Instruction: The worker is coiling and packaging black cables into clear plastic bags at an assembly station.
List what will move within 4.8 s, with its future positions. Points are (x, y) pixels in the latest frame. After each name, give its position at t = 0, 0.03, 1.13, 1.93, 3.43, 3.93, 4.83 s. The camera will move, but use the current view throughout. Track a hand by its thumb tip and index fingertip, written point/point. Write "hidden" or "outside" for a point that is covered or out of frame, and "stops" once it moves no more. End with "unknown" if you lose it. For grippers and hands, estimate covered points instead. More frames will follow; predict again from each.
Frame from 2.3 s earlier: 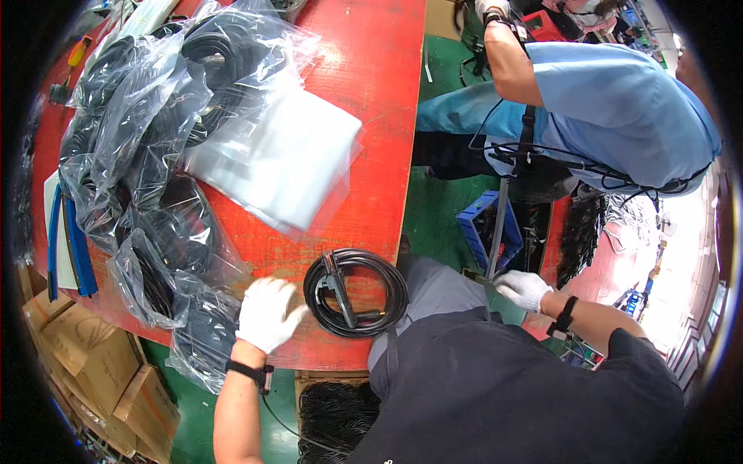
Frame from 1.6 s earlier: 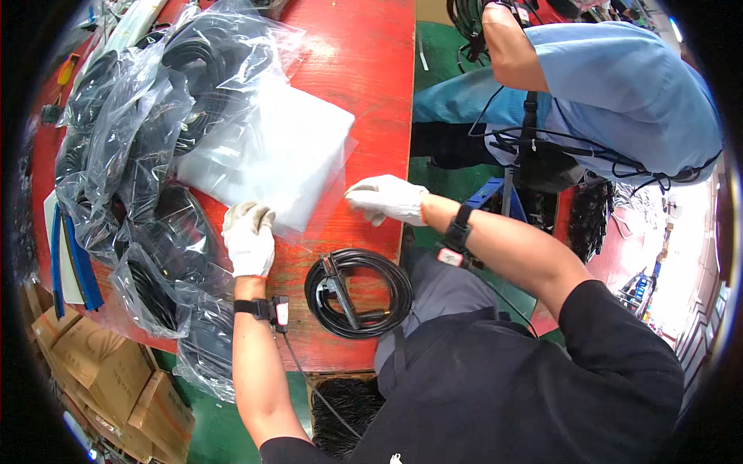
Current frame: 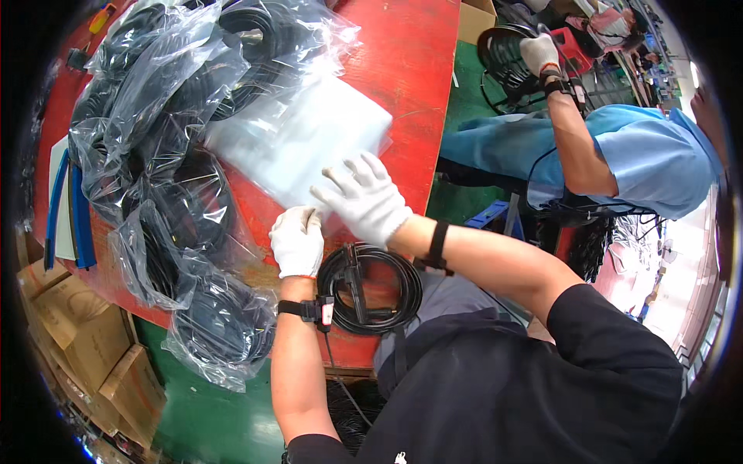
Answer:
clear plastic bag: (304, 146) (304, 147) (305, 222) (312, 221) (324, 242) (332, 238) (318, 273)
left hand: (316, 213)/(309, 210) (316, 213)/(309, 210) (315, 275)/(316, 279) (292, 270)/(314, 279) (317, 301)/(328, 300) (318, 297)/(321, 308) (311, 327)/(314, 330)
right hand: (340, 207)/(334, 190) (340, 198)/(331, 185) (355, 245)/(363, 244) (368, 216)/(371, 237) (392, 239)/(400, 234) (400, 254)/(406, 253) (398, 276)/(392, 273)

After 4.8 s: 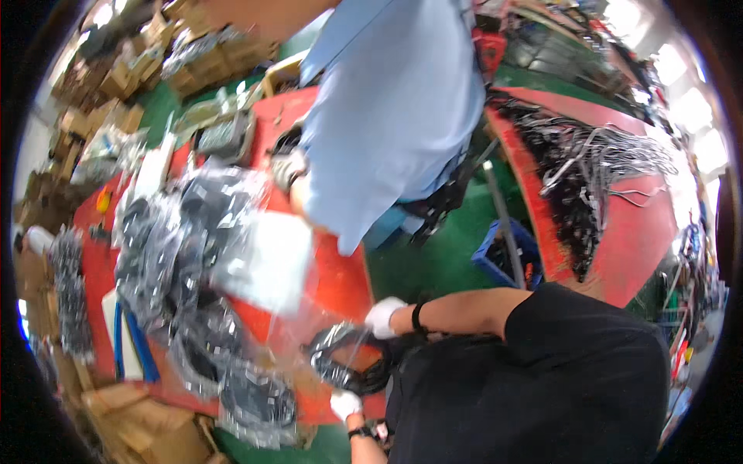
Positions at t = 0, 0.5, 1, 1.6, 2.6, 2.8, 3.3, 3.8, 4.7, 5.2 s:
coiled black cable with clamp: (351, 357) (351, 357) (351, 357) (302, 341) (308, 345) (316, 336) (335, 318) (339, 312) (332, 313) (330, 310)
clear plastic bag: (323, 342) (334, 327) (345, 316) (302, 345) (306, 349) (316, 333) (335, 314) (339, 304) (335, 309) (331, 306)
left hand: (339, 388)/(344, 391) (346, 382)/(346, 384) (347, 374)/(350, 375) (286, 393)/(301, 401) (291, 388)/(304, 399) (310, 375)/(313, 381) (350, 345)/(347, 336) (357, 356)/(346, 342) (352, 335)/(340, 332) (351, 319)/(350, 324)
right hand: (382, 327)/(381, 327) (399, 331)/(401, 328) (413, 330)/(416, 325) (322, 299)/(337, 311) (323, 321)/(342, 330) (324, 327)/(343, 333) (344, 327)/(361, 331) (346, 316)/(363, 324) (339, 329)/(352, 338) (343, 329)/(360, 334)

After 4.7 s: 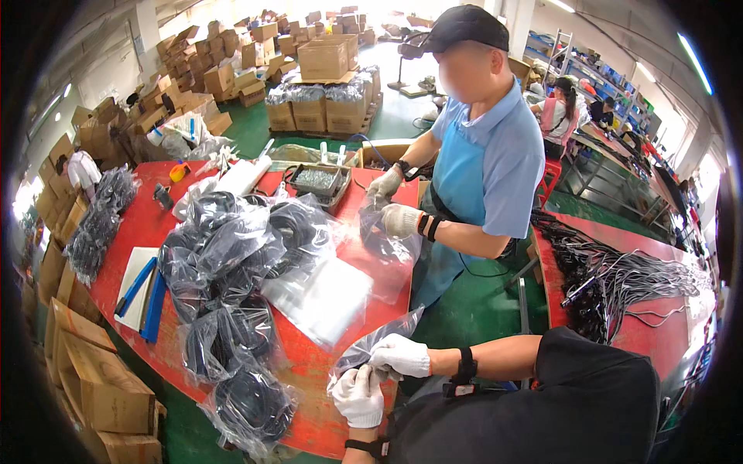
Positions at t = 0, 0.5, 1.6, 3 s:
coiled black cable with clamp: (369, 348) (372, 344) (375, 340) (296, 356)
clear plastic bag: (371, 346) (369, 343) (371, 340) (291, 353)
left hand: (375, 374)/(367, 368) (378, 361)/(373, 367) (387, 356)/(389, 354) (274, 349)/(268, 348)
right hand: (372, 360)/(380, 372) (379, 358)/(391, 367) (384, 351)/(393, 356) (347, 357)/(344, 359)

